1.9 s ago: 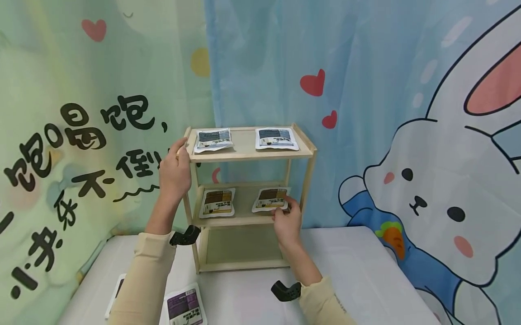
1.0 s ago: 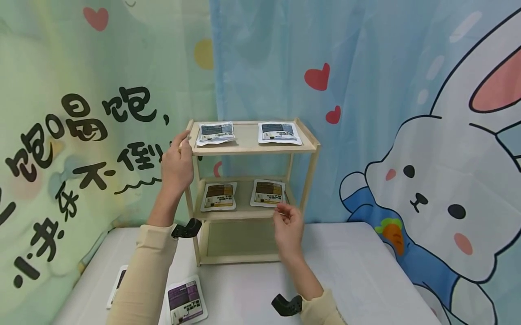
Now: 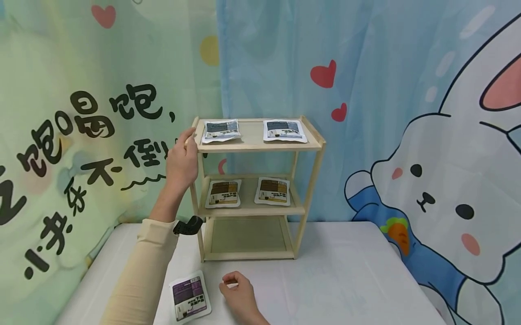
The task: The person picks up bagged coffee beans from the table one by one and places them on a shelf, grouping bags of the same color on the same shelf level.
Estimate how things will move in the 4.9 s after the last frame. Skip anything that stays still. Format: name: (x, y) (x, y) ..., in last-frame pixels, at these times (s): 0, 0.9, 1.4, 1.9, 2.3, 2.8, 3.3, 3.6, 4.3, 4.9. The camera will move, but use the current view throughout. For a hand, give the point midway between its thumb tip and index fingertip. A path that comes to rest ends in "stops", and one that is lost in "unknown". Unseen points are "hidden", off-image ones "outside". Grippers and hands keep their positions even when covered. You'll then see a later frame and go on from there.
purple-labeled coffee bag: (190, 297) (190, 297) (190, 297) (190, 297) (190, 297) (189, 298) (193, 294) (198, 293) (222, 272) (229, 245)
left hand: (215, 134) (195, 160) (191, 211) (202, 250) (206, 272) (209, 283) (213, 285) (219, 283) (242, 265) (247, 235)
right hand: (241, 274) (265, 272) (306, 232) (342, 164) (343, 138) (331, 135) stops

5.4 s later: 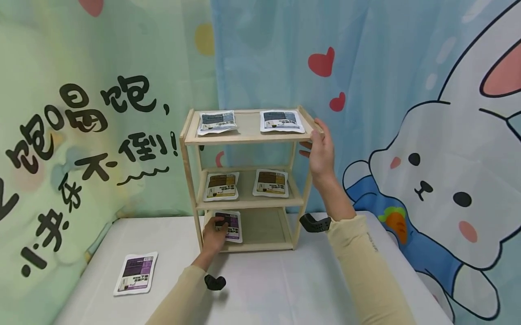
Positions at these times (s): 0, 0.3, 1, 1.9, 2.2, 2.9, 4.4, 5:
left hand: (245, 217) (244, 218) (244, 222) (249, 217) (248, 224) (187, 240) (164, 255) (165, 261)

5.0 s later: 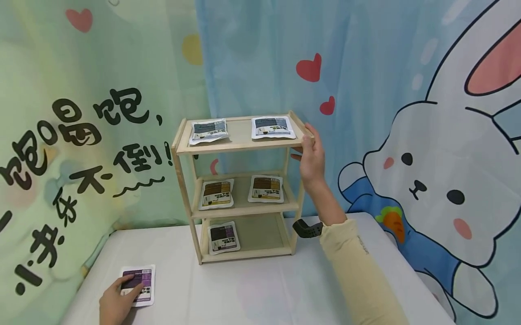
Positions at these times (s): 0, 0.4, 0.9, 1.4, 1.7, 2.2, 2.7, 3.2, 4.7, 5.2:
purple-labeled coffee bag: (136, 286) (146, 285) (168, 281) (200, 275) (219, 265) (244, 247) (257, 236) (264, 231) (270, 235) (268, 235)
left hand: (163, 271) (169, 272) (190, 270) (221, 261) (239, 254) (260, 238) (272, 227) (279, 224) (284, 229) (288, 231)

